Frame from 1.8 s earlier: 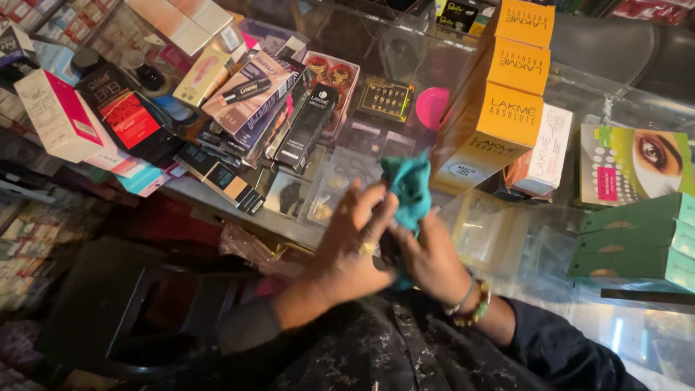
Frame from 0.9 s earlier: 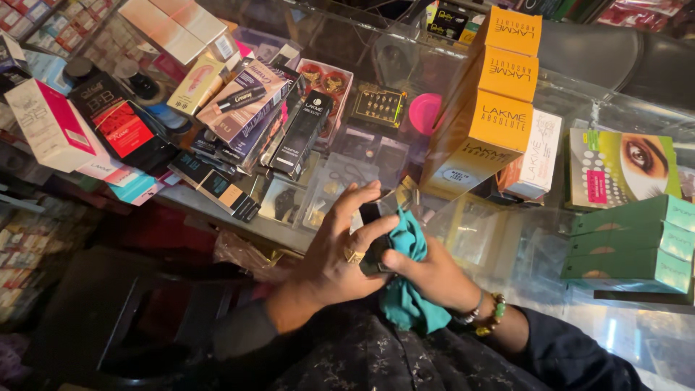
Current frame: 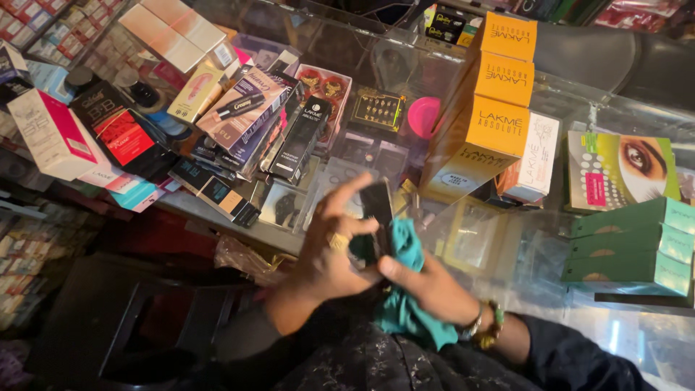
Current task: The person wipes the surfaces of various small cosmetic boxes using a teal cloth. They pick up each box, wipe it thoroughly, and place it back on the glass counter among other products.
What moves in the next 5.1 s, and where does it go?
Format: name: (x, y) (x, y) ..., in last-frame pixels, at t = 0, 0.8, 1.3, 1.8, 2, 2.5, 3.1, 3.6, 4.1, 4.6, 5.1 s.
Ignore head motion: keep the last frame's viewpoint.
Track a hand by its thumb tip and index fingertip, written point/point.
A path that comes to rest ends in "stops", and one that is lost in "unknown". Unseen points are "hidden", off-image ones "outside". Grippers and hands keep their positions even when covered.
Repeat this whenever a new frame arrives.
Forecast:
teal cloth: (410, 291) (426, 271) (430, 312) (496, 310) (496, 311) (478, 306) (412, 255) (418, 246) (333, 221) (313, 260) (335, 199)
small black Prep+Prime box: (374, 223) (402, 264) (421, 249) (500, 234) (515, 215) (518, 209) stops
tall black Lakme Absolute box: (301, 138) (301, 138) (301, 138) (301, 138) (301, 138) (301, 138) (301, 138) (340, 187) (350, 169) (333, 177) (345, 193)
left hand: (393, 253)/(368, 222) (398, 292)/(402, 242) (421, 293)/(420, 232) (486, 251)/(500, 216) (499, 228)/(517, 196) (470, 274)/(483, 250) (335, 192)/(305, 165) (331, 217)/(315, 196) (325, 224)/(342, 195) (311, 258)/(306, 207) (323, 233)/(345, 214)
right hand: (389, 258)/(379, 230) (418, 220)/(388, 217) (422, 282)/(410, 258) (537, 266)/(493, 263) (533, 266)/(502, 263) (476, 267)/(463, 261) (396, 250)/(386, 235) (448, 203)/(411, 197) (339, 257)/(336, 204) (335, 272)/(311, 235) (354, 227)/(341, 182)

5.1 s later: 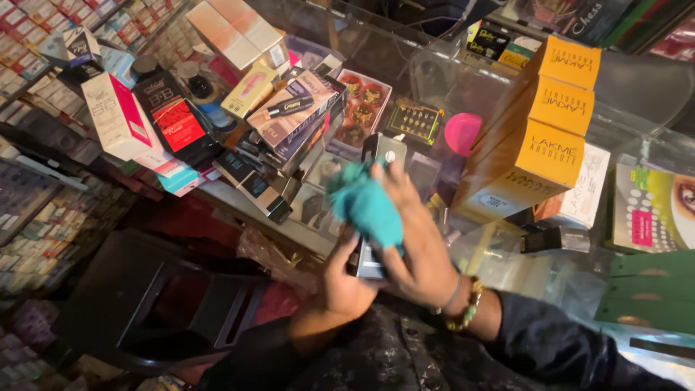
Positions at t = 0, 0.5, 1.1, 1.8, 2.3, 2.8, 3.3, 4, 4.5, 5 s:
teal cloth: (367, 206) (448, 183) (438, 214) (412, 193) (363, 184) (368, 180) (402, 198) (366, 219) (391, 227) (373, 257)
tall black Lakme Absolute box: (378, 201) (387, 231) (392, 241) (393, 239) (353, 201) (365, 217) (381, 238) (361, 205) (384, 203) (332, 195)
left hand: (347, 238)/(370, 221) (377, 270)/(371, 217) (391, 263)/(385, 214) (391, 263)/(376, 214) (358, 219)/(367, 189) (368, 227)/(382, 203) (385, 243)/(389, 205) (353, 224)/(371, 191) (362, 233)/(368, 178) (328, 230)/(352, 213)
right hand: (382, 236)/(375, 189) (441, 222)/(443, 169) (436, 220)/(427, 201) (399, 200)/(411, 182) (373, 234)/(373, 186) (372, 219)/(370, 174) (406, 226)/(417, 176) (391, 242)/(383, 205) (407, 273)/(400, 201) (384, 285)/(365, 251)

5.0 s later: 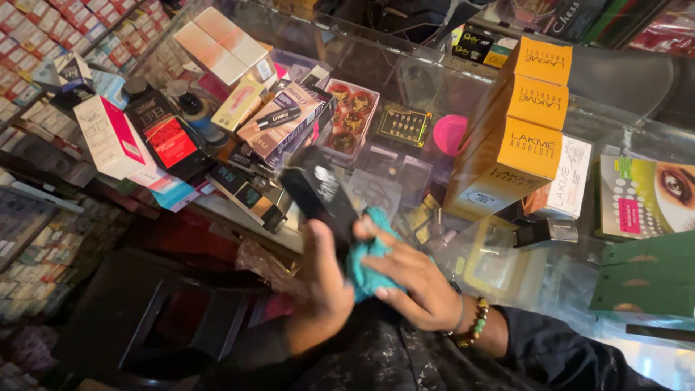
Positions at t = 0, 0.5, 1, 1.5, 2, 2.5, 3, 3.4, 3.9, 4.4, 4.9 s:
teal cloth: (369, 261) (377, 258) (396, 258) (386, 216) (382, 233) (394, 257) (409, 278) (474, 243) (392, 270) (402, 256) (435, 256)
tall black Lakme Absolute box: (324, 201) (300, 219) (350, 229) (374, 191) (349, 197) (338, 198) (375, 247) (393, 236) (369, 203) (384, 217) (404, 234)
left hand: (324, 237)/(347, 219) (348, 264)/(321, 222) (383, 243)/(367, 205) (390, 250)/(380, 214) (353, 215)/(362, 188) (342, 206)/(342, 181) (407, 267)/(399, 251) (391, 242)/(410, 210) (348, 214)/(383, 209) (404, 288)/(413, 274) (393, 269)/(379, 219)
right hand: (382, 288)/(361, 255) (385, 272)/(368, 243) (386, 248)/(380, 239) (380, 246)/(388, 182) (375, 266)/(379, 224) (410, 258)/(390, 243) (401, 256)/(394, 250) (433, 316)/(430, 238) (401, 323)/(394, 295) (418, 280)/(423, 227) (487, 220)/(454, 209)

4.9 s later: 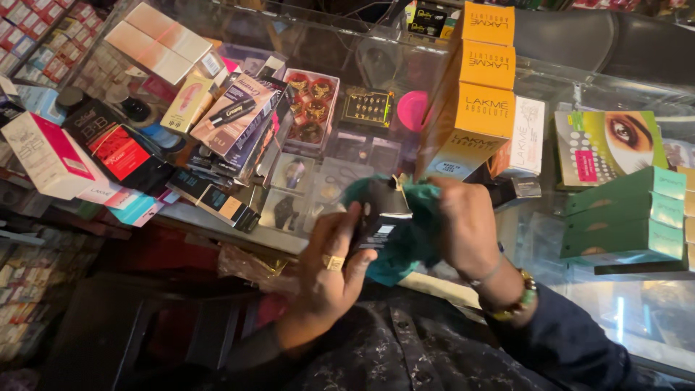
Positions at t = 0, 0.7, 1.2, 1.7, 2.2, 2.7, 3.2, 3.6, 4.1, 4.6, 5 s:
teal cloth: (413, 230) (378, 197) (437, 211) (397, 275) (373, 262) (382, 248) (391, 250) (365, 173) (366, 213) (459, 304) (460, 296)
tall black Lakme Absolute box: (380, 214) (381, 244) (373, 221) (363, 198) (344, 179) (326, 173) (324, 173) (380, 253) (408, 244) (451, 230) (511, 206)
left hand: (374, 249)/(353, 202) (380, 257)/(359, 221) (404, 268)/(397, 215) (376, 235)/(380, 197) (330, 194)/(368, 187) (313, 181)/(327, 168) (315, 171)/(318, 143) (358, 227)/(376, 210) (380, 245)/(380, 217) (457, 247)/(447, 194) (493, 220)/(495, 178)
right hand: (457, 187)/(425, 183) (404, 230)/(400, 202) (389, 281)/(379, 229) (387, 290)/(390, 266) (374, 275)/(367, 214) (419, 240)/(378, 225) (395, 241)/(384, 222) (374, 196)/(370, 134) (396, 237)/(384, 192) (483, 305)/(465, 287) (462, 276)/(481, 233)

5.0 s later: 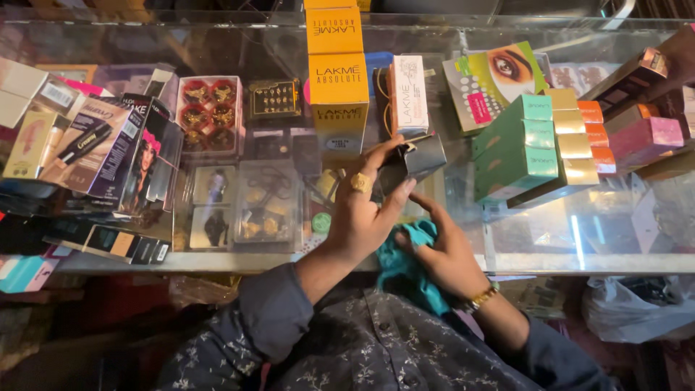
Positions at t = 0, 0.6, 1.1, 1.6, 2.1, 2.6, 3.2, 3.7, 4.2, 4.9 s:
teal cloth: (407, 261) (415, 251) (401, 232) (340, 243) (350, 193) (287, 260) (317, 253) (299, 241) (289, 252) (275, 201)
tall black Lakme Absolute box: (410, 165) (390, 134) stops
peach and purple Creamy box: (89, 149) (89, 149) (89, 149) (113, 139) (144, 175) (197, 218) (229, 206) (262, 190) (241, 183) (216, 202)
left hand: (407, 182)/(397, 140) (404, 185)/(389, 147) (375, 225)/(362, 189) (167, 167)/(77, 131) (208, 183)/(101, 153) (199, 216)/(209, 184) (204, 199)/(215, 152) (252, 194)/(254, 157) (228, 190)/(254, 155) (240, 219)/(243, 174)
right hand: (405, 242)/(413, 196) (392, 213)/(392, 183) (389, 207)/(387, 182) (332, 231)/(320, 215) (357, 151)/(349, 143) (322, 266)/(270, 265) (352, 258)/(310, 241) (326, 268)/(293, 241) (314, 258)/(290, 248) (288, 210)/(251, 169)

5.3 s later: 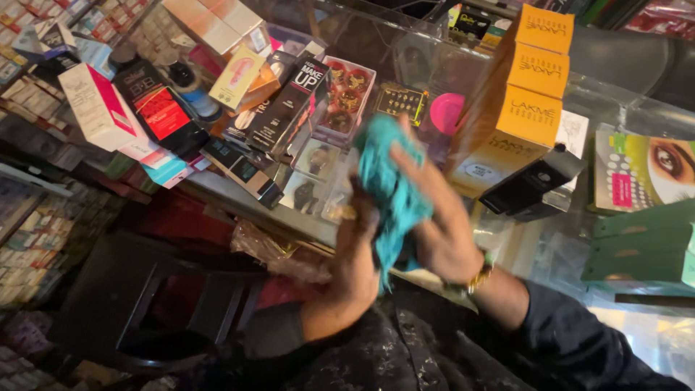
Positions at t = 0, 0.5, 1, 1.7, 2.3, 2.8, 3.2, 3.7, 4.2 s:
teal cloth: (389, 190) (405, 238) (381, 223) (369, 274) (405, 247) (361, 220) (360, 251) (419, 238) (404, 206)
peach and purple Creamy box: (364, 185) (350, 182) (353, 181) (364, 189) (355, 183) (348, 178) (343, 174) (373, 197) hidden
left hand: (363, 207)/(385, 186) (327, 177)/(321, 140) (353, 194)/(358, 152) (349, 189)/(376, 169) (401, 237)/(427, 237) (346, 181)/(383, 156) (308, 164)/(347, 144) (330, 159)/(384, 146) (396, 228)/(409, 206)
right hand: (405, 203)/(397, 150) (419, 265)/(403, 218) (385, 234)/(386, 189) (399, 280)/(371, 234) (407, 238)/(424, 216) (394, 224)/(402, 169) (384, 260)/(369, 222) (425, 230)/(429, 199) (410, 187)/(409, 136)

